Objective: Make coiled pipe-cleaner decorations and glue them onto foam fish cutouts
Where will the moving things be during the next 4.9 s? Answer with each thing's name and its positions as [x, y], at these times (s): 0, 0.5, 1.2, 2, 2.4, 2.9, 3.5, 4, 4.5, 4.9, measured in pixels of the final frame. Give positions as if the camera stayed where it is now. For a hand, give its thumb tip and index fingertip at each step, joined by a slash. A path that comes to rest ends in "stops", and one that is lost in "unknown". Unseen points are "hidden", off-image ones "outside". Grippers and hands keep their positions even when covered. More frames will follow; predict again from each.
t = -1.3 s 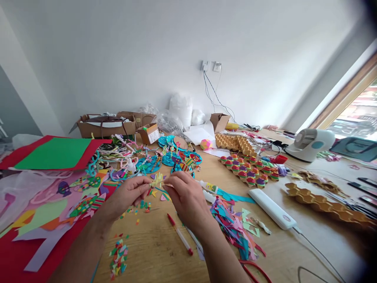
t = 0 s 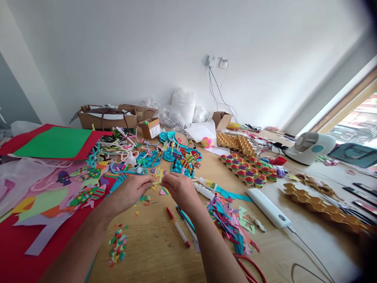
thin wooden stick: [161, 185] [167, 187] [162, 179] [162, 183] [162, 184] [163, 188] [159, 192] [165, 198] [181, 219] [171, 264]
pale yellow-green pipe cleaner: [157, 184] [164, 187] [157, 179] [158, 183] [157, 183] [158, 187] [152, 191] [159, 196] [143, 184] [152, 192]
left hand: [154, 183]/[157, 189] [155, 189]/[161, 194] [152, 181]/[157, 184] [154, 182]/[156, 187] [151, 182]/[157, 186] [152, 186]/[160, 190] [148, 187]/[153, 190] [156, 196]/[159, 201] [141, 180]/[142, 182] [155, 194]/[159, 189]
right hand: [161, 183]/[161, 187] [167, 189]/[170, 190] [162, 180]/[160, 181] [164, 180]/[162, 182] [160, 185]/[160, 186] [161, 192]/[163, 193] [159, 196]/[159, 197] [166, 199]/[165, 203] [194, 227]/[191, 236] [172, 236]/[169, 242]

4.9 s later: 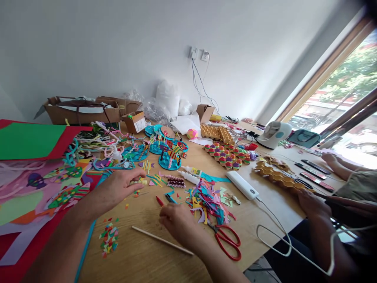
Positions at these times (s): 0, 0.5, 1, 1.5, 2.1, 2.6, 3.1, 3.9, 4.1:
pale yellow-green pipe cleaner: [141, 181] [145, 184] [155, 179] [155, 176] [176, 176] [175, 180] stops
left hand: [144, 183]/[148, 178] [148, 188]/[154, 173] [148, 178]/[151, 180] [146, 174]/[147, 176] [148, 173]/[152, 166] [153, 194]/[157, 191] [146, 196]/[147, 201] [109, 163]/[114, 164] [99, 150]/[98, 148]
right hand: [163, 219]/[161, 224] [153, 185]/[156, 184] [165, 179]/[166, 180] [164, 176]/[165, 177] [185, 176]/[182, 176] [182, 179]/[180, 179] [178, 179]/[175, 182] [149, 229]/[144, 231] [149, 227]/[144, 228]

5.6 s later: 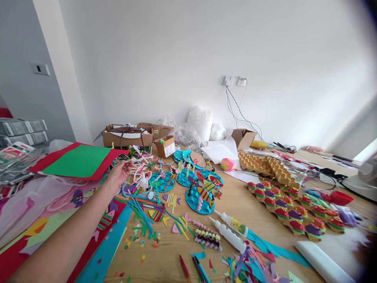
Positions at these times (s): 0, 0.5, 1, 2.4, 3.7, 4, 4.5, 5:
white pipe cleaner: [137, 163] [138, 163] [153, 175] [169, 247] [174, 237] [177, 239] [180, 230] outside
left hand: [123, 159]/[127, 158] [125, 156]/[128, 155] [142, 161]/[142, 163] [161, 226]/[167, 227] [174, 234]/[167, 251] [175, 237]/[174, 250] [177, 234]/[180, 241] [173, 242]/[185, 245]

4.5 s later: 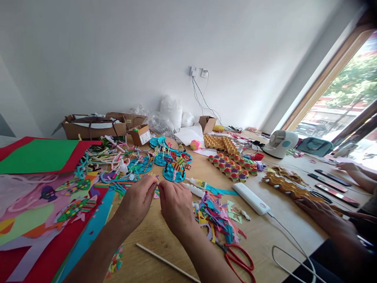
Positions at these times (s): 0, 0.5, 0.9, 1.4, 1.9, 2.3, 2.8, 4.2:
thin wooden stick: [168, 263] [168, 263] [168, 263] [168, 263] [168, 263] [168, 263] [168, 263] [166, 187]
white pipe cleaner: [158, 183] [168, 217] [160, 183] [159, 184] [183, 219] [170, 215] [145, 201] [146, 183]
left hand: [157, 183]/[159, 190] [154, 188]/[163, 187] [157, 182]/[159, 187] [159, 183]/[155, 195] [157, 189]/[165, 193] [159, 183]/[162, 183] [147, 174]/[145, 176] [146, 177]/[148, 177]
right hand: [161, 187]/[158, 192] [160, 189]/[162, 197] [163, 186]/[161, 192] [160, 189]/[160, 193] [164, 191]/[168, 197] [163, 184]/[164, 191] [155, 232]/[157, 230] [158, 185]/[153, 187]

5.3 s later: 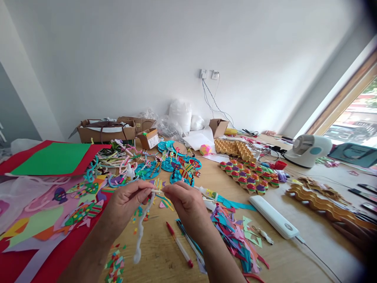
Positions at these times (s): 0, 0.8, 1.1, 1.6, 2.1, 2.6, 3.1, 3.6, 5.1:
thin wooden stick: [186, 197] [185, 209] [186, 207] [186, 203] [166, 195] [189, 202] [204, 189] [166, 182] [183, 185]
white pipe cleaner: [142, 222] [131, 235] [132, 235] [139, 233] [180, 169] [170, 171] [161, 181] [152, 191] [161, 192]
left hand: [152, 190]/[156, 191] [157, 187]/[157, 188] [159, 187]/[157, 185] [158, 186]/[155, 186] [161, 192]/[164, 198] [162, 194]/[162, 196] [156, 189]/[153, 189] [149, 188]/[152, 191] [158, 195]/[161, 185]
right hand: [166, 191]/[160, 192] [156, 197]/[152, 200] [158, 195]/[153, 198] [159, 194]/[155, 198] [166, 190]/[168, 200] [168, 189]/[167, 194] [168, 187]/[161, 178] [153, 197]/[151, 205] [165, 188]/[166, 195]

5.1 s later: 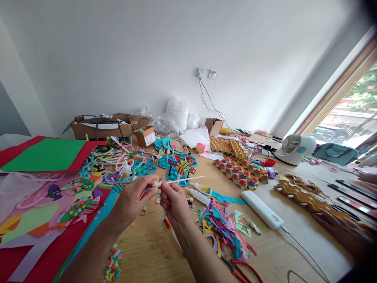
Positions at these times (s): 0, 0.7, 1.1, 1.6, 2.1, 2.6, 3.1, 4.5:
thin wooden stick: [180, 180] [172, 181] [190, 219] [177, 181] [210, 223] [185, 188] [180, 186] [205, 211]
white pipe cleaner: [159, 186] [155, 187] [168, 203] [157, 187] [170, 207] [160, 187] [155, 189] [171, 204]
left hand: [157, 189]/[159, 180] [150, 183]/[153, 187] [159, 200]/[161, 209] [152, 184]/[153, 190] [159, 202]/[158, 210] [154, 185]/[156, 189] [156, 192]/[160, 182] [165, 207]/[166, 217]
right hand: [163, 183]/[164, 189] [155, 193]/[153, 196] [176, 199]/[178, 206] [160, 194]/[159, 202] [175, 205]/[180, 213] [164, 190]/[167, 197] [163, 187]/[163, 198] [177, 202]/[178, 206]

